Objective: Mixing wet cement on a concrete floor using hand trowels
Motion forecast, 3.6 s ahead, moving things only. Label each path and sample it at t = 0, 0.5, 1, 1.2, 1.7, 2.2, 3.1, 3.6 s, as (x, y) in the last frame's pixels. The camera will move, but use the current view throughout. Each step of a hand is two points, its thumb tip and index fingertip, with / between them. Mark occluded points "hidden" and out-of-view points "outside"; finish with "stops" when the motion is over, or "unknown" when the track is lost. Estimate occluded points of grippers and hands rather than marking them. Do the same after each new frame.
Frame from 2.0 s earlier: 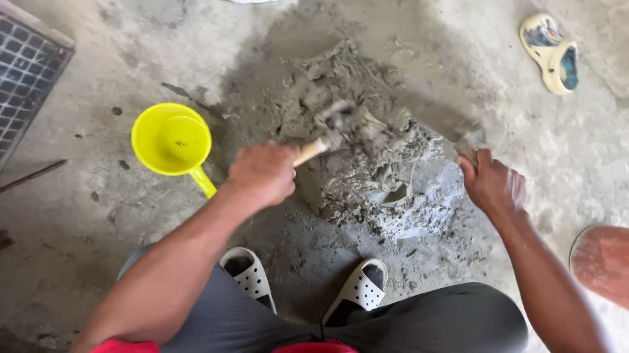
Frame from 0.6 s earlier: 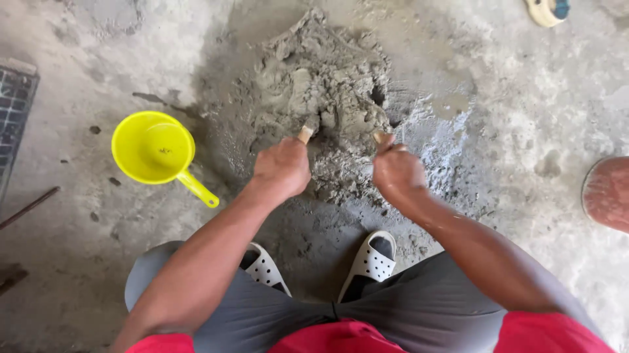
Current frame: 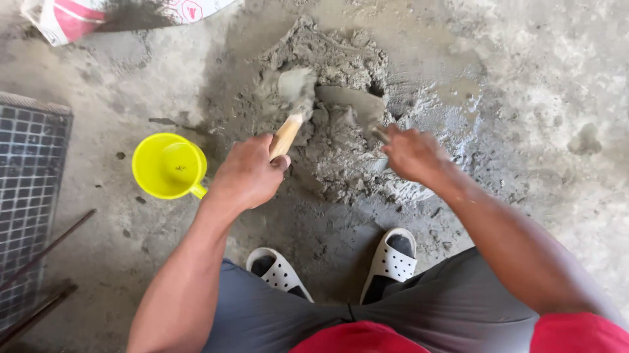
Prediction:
small trowel with light wooden handle: (294, 118) (296, 79) (284, 84) (246, 78) (273, 96) (261, 86) (178, 97) (178, 96)
large trowel with dark handle: (364, 116) (397, 84) (417, 96) (432, 77) (405, 69) (412, 68) (413, 76) (421, 76)
white cement sack with red print: (123, 14) (123, 14) (123, 14) (123, 14) (123, 14) (123, 14) (176, 54) (153, 51)
left hand: (281, 159)/(273, 156) (300, 117)/(301, 131) (288, 128)/(281, 122) (257, 116)/(250, 119) (270, 136)/(261, 137) (247, 123)/(248, 121) (190, 137)/(182, 131) (163, 131)/(157, 125)
right hand: (388, 150)/(396, 138) (423, 129)/(426, 136) (445, 130)/(462, 147) (438, 85)/(453, 109) (411, 73)/(431, 82) (417, 82)/(436, 98) (418, 89)/(436, 102) (431, 93)/(449, 108)

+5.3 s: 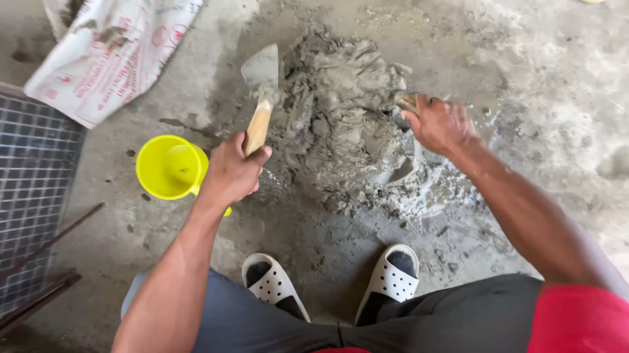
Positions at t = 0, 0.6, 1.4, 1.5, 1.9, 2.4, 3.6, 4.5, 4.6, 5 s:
small trowel with light wooden handle: (263, 106) (323, 169) (270, 145) (276, 142) (279, 126) (285, 141) (199, 157) (297, 175) (306, 175) (315, 173)
large trowel with dark handle: (395, 96) (386, 139) (424, 181) (436, 168) (413, 129) (374, 134) (329, 61) (396, 109) (388, 98) (411, 113)
left hand: (270, 154)/(259, 161) (309, 201)/(304, 192) (256, 195)/(241, 193) (261, 192)/(244, 187) (269, 181)/(252, 175) (264, 191)/(262, 176) (186, 204)/(187, 196) (284, 212)/(280, 202) (290, 218)/(286, 204) (275, 217)/(277, 203)
right hand: (407, 114)/(428, 112) (401, 161)/(402, 143) (421, 195)/(420, 210) (431, 190)/(429, 201) (425, 154)/(441, 143) (392, 161)/(407, 154) (330, 61)/(356, 66) (413, 134)/(444, 135) (407, 129)/(433, 121) (433, 139)/(460, 126)

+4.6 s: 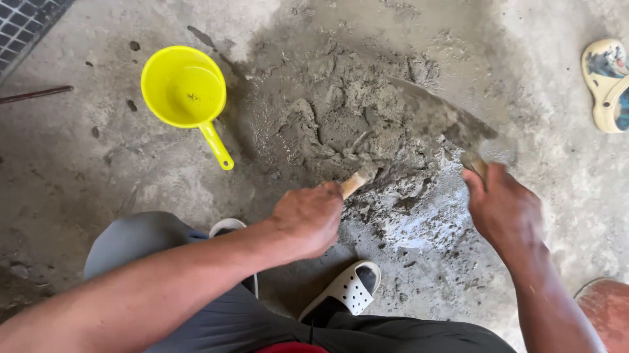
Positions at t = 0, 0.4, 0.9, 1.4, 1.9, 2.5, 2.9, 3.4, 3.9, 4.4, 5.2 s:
small trowel with light wooden handle: (361, 176) (384, 182) (360, 171) (383, 164) (371, 154) (373, 154) (380, 136) (379, 135) (379, 84) (389, 87) (396, 141)
large trowel with dark handle: (460, 137) (470, 161) (430, 179) (435, 171) (437, 167) (426, 175) (424, 164) (423, 154) (466, 155) (460, 164) (463, 155)
left hand: (326, 212)/(323, 195) (322, 208)/(326, 193) (327, 192)/(321, 172) (353, 191)/(343, 193) (364, 168)/(359, 196) (359, 185)/(348, 194) (363, 158)/(376, 180) (356, 153)/(372, 176) (371, 166)/(369, 161) (368, 172)/(357, 159) (347, 197)/(337, 185)
right hand: (467, 176)/(487, 178) (482, 195)/(509, 193) (450, 206)/(447, 197) (445, 205)/(440, 207) (445, 212)/(437, 203) (434, 210)/(433, 198) (427, 207)/(418, 205) (425, 196)/(417, 192) (459, 200)/(451, 202) (455, 206)/(461, 200) (469, 193)/(452, 195)

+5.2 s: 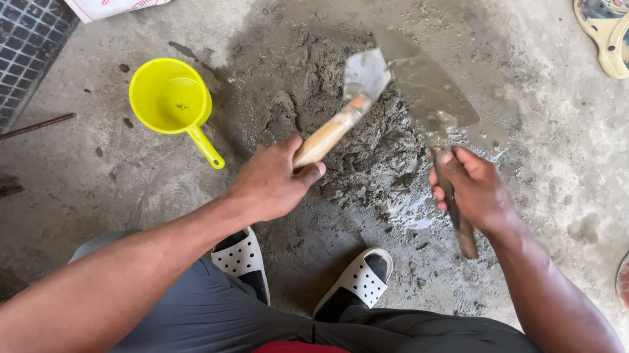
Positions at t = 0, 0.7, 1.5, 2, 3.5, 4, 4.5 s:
small trowel with light wooden handle: (355, 108) (350, 117) (353, 165) (349, 118) (352, 127) (320, 113) (266, 99)
large trowel with dark handle: (435, 116) (428, 119) (437, 109) (445, 109) (421, 118) (446, 115) (415, 134)
left hand: (313, 171)/(305, 161) (295, 151)/(286, 140) (295, 178)/(288, 170) (285, 158)/(272, 146) (282, 146)/(262, 142) (255, 139)/(241, 132) (246, 139)/(219, 143)
right hand: (447, 153)/(432, 159) (432, 166)/(426, 169) (429, 160)/(429, 156) (437, 162)/(435, 155) (421, 178)/(426, 176) (451, 154)/(459, 163) (421, 167)/(432, 180)

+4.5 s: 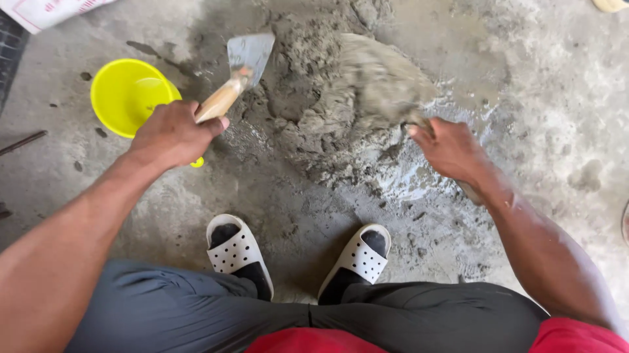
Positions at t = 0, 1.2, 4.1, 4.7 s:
small trowel with light wooden handle: (237, 82) (294, 99) hidden hidden
large trowel with dark handle: (401, 100) (417, 84) (338, 150) (395, 111)
left hand: (222, 126)/(197, 134) (255, 132)/(237, 129) unknown
right hand: (409, 133)/(424, 146) (429, 103)/(444, 119) (325, 166)/(328, 170) (360, 168)/(373, 172)

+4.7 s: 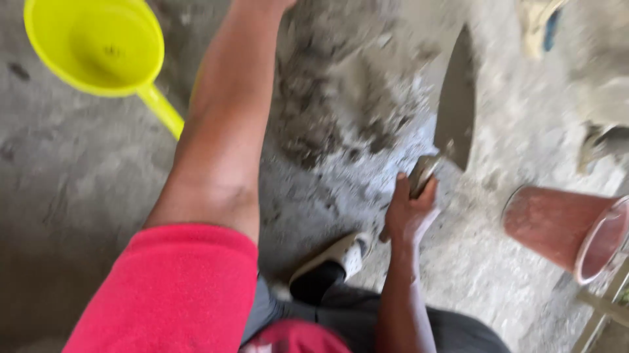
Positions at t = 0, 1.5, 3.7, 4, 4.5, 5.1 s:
large trowel with dark handle: (447, 132) (382, 115) (281, 88) (331, 74) (431, 128) (386, 133)
right hand: (399, 178)/(407, 182) (384, 160)/(388, 164) (266, 84)/(275, 109) (335, 87)/(322, 103) (436, 144)/(416, 165) (396, 157)/(398, 182)

